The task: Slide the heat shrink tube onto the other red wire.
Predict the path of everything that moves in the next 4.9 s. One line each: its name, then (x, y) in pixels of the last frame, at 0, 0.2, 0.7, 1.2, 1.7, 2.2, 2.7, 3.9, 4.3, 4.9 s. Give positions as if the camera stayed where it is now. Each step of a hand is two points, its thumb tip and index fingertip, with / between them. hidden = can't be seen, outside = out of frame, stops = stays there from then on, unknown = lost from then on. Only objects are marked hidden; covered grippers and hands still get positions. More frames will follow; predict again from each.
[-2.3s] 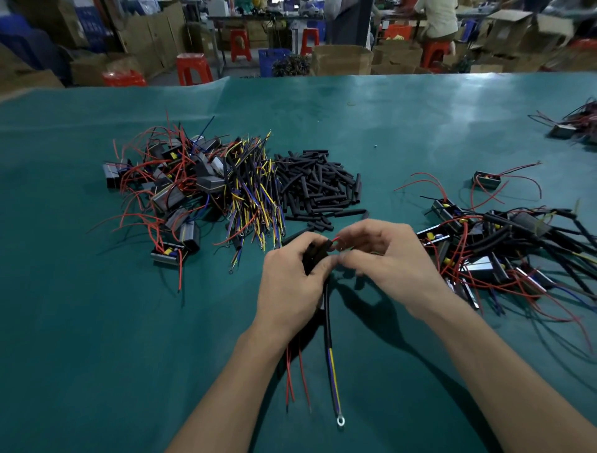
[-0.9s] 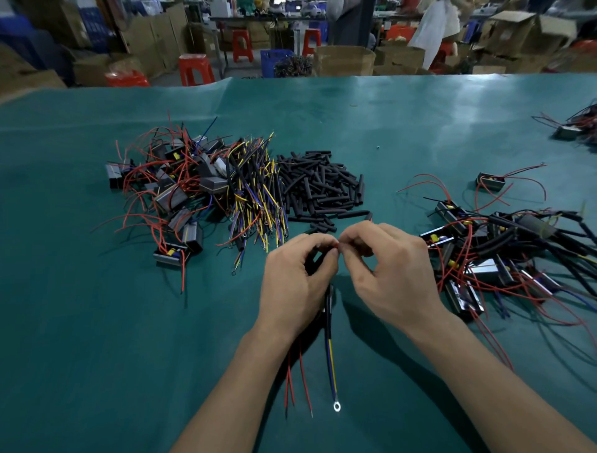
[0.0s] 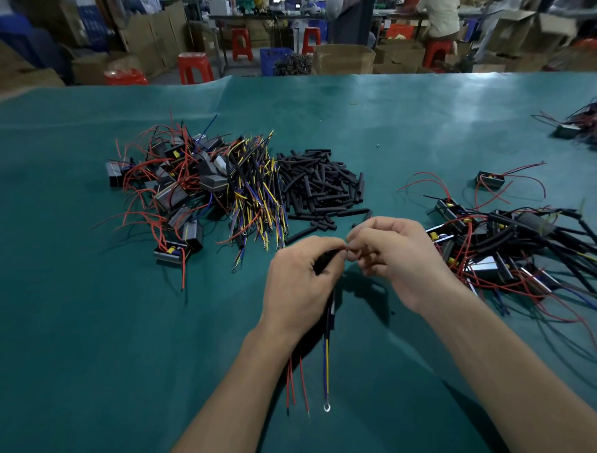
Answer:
black electronic component with red wires: (326, 313) (327, 311) (327, 313) (328, 312) (327, 313) (327, 307) (311, 338) (310, 345) (320, 323) (312, 329)
black sleeved cable with yellow and purple wires: (327, 338) (328, 336) (327, 338) (326, 336) (326, 338) (326, 338) (332, 336) (323, 345) (325, 335) (329, 317)
left hand: (342, 252)/(348, 247) (337, 250)/(341, 246) (338, 253)/(342, 248) (336, 251)/(341, 246) (333, 252)/(341, 248) (334, 248)/(330, 235) (329, 255)/(330, 254) (336, 246)/(335, 264) (335, 250)/(341, 247) (333, 246)/(343, 242)
right hand: (353, 246)/(351, 243) (360, 244)/(350, 236) (345, 248)/(352, 256) (362, 249)/(352, 242) (346, 248)/(350, 257) (342, 253)/(342, 253) (349, 245)/(346, 245) (344, 248)/(340, 246) (349, 251)/(348, 237) (347, 248)/(366, 235)

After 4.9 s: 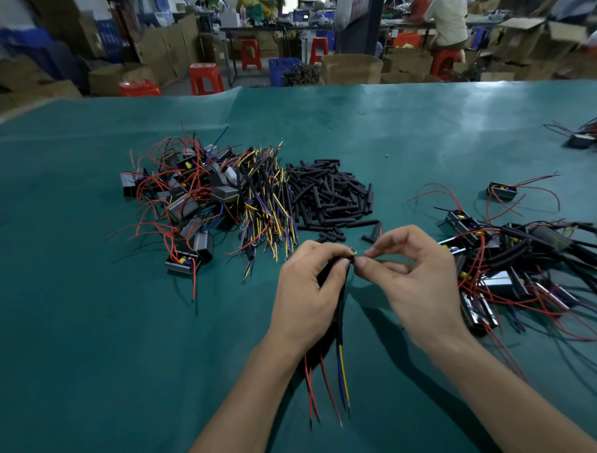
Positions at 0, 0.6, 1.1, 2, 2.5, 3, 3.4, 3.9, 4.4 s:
black electronic component with red wires: (322, 344) (330, 331) (328, 335) (334, 322) (334, 319) (335, 322) stops
black sleeved cable with yellow and purple wires: (340, 332) (342, 329) (342, 333) (347, 341) (344, 341) (344, 343) (343, 344) (339, 344) (415, 303)
left hand: (344, 260)/(354, 255) (338, 257)/(347, 253) (342, 262)/(352, 257) (347, 269)/(351, 263) (343, 267)/(348, 260) (345, 269)/(350, 263) (345, 270)/(352, 262) (344, 269)/(350, 265) (339, 268)/(340, 242)
right hand: (357, 261)/(377, 249) (353, 256)/(351, 251) (355, 255)/(352, 246) (351, 264)/(353, 256) (353, 273)/(352, 254) (356, 263)/(354, 265) (358, 268)/(357, 278) (355, 261)/(355, 271) (360, 250)/(361, 256)

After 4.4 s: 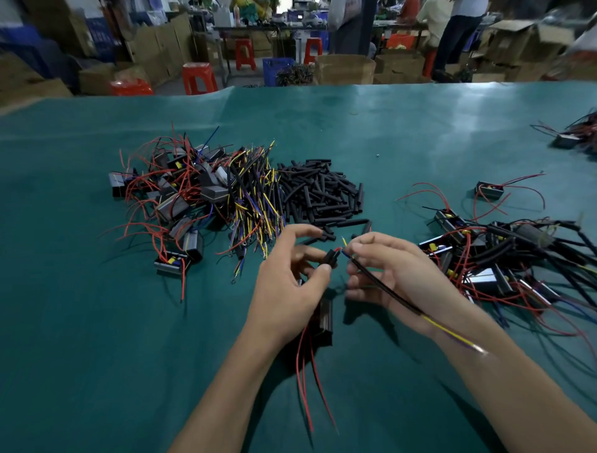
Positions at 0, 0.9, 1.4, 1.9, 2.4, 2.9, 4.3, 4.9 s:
black electronic component with red wires: (322, 322) (306, 327) (306, 327) (302, 326) (299, 327) (323, 321) (324, 322) (320, 318)
black sleeved cable with yellow and purple wires: (401, 300) (441, 334) (433, 325) (424, 331) (424, 340) (423, 333) (440, 329) (438, 307)
left hand: (328, 266)/(328, 240) (331, 284)/(339, 276) (339, 288)/(346, 279) (334, 281)/(338, 280) (338, 282)/(332, 275) (328, 289)/(326, 294) (337, 288)/(330, 298) (329, 286)/(325, 295)
right hand: (348, 249)/(348, 254) (349, 276)/(352, 266) (355, 271)/(355, 272) (347, 273)/(350, 261) (333, 284)/(348, 269) (348, 281)/(355, 277) (360, 279)/(366, 266) (376, 267)/(375, 261)

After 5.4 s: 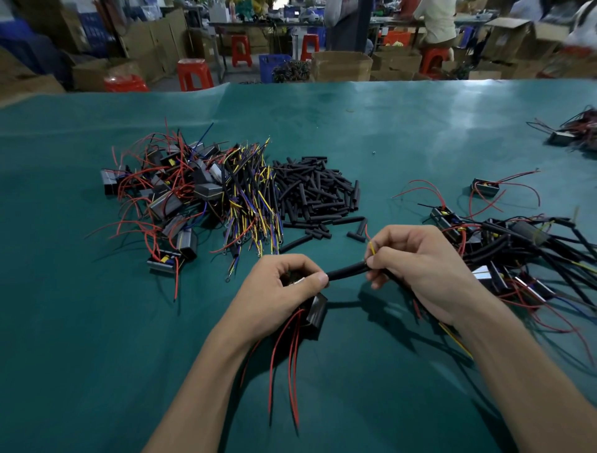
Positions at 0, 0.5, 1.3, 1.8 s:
black sleeved cable with yellow and purple wires: (424, 310) (425, 313) (433, 328) (433, 328)
left hand: (330, 277)/(325, 287) (321, 269)/(319, 276) (331, 280)/(330, 281) (328, 284)/(328, 279)
right hand: (369, 264)/(369, 264) (368, 270)/(365, 260) (343, 275)/(350, 276) (350, 276)/(355, 266)

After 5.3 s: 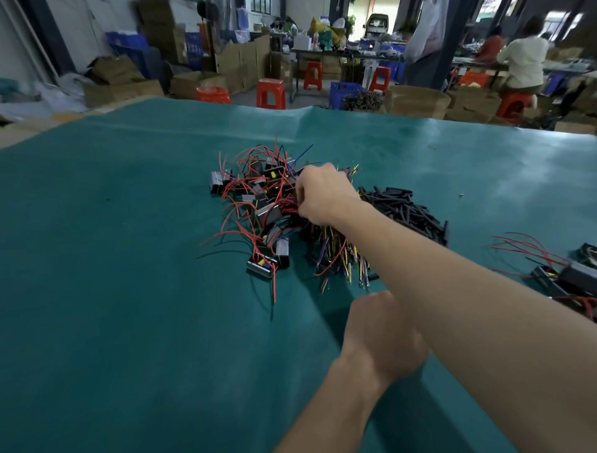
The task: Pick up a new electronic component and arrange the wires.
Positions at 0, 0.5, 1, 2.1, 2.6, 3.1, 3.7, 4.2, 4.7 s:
black electronic component with red and blue wires: hidden (317, 179) (336, 91) (336, 274) (323, 247) (315, 203) (319, 161) (418, 229) (412, 343)
right hand: (310, 203)/(303, 197) (313, 120)/(304, 123) (353, 53)/(340, 53) (350, 246)/(346, 246) (308, 197)/(306, 200) (309, 111)/(304, 119) (320, 86)/(315, 99) (401, 98)/(397, 123) (442, 267)/(425, 259)

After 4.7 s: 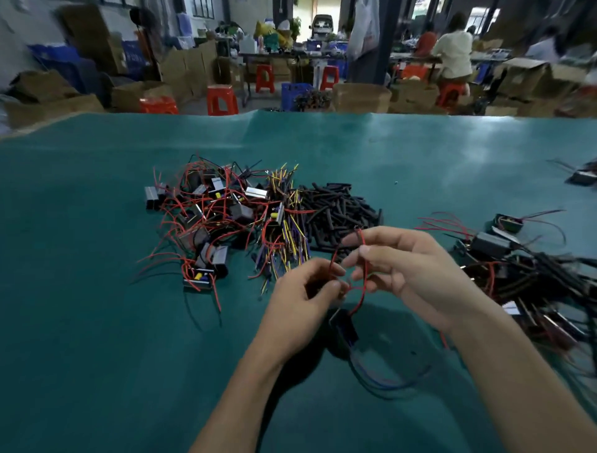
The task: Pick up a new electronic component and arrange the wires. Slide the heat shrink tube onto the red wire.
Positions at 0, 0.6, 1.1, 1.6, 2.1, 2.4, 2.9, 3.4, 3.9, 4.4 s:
black electronic component with red and blue wires: (342, 329) (377, 347) (369, 346) (361, 344) (353, 354) (352, 355) (351, 357) (348, 359) (343, 373) (340, 372)
black heat shrink tube: hidden hidden hidden hidden hidden hidden hidden (388, 238) (380, 253) (396, 245)
left hand: (335, 286)/(341, 275) (343, 291)/(351, 291) (335, 272)/(336, 267) (365, 276)/(341, 283) (346, 278)/(354, 278) (348, 278)/(356, 280) (347, 280)/(355, 283) (349, 279)/(355, 282) (355, 281)/(352, 280) (352, 280)/(353, 275)
right hand: (360, 253)/(346, 248) (375, 263)/(378, 262) (366, 265)/(368, 267) (345, 276)/(356, 279) (350, 247)/(346, 241) (349, 235)/(351, 233) (332, 223)/(348, 217) (380, 248)/(384, 245) (376, 257)/(380, 258) (390, 249)/(394, 252)

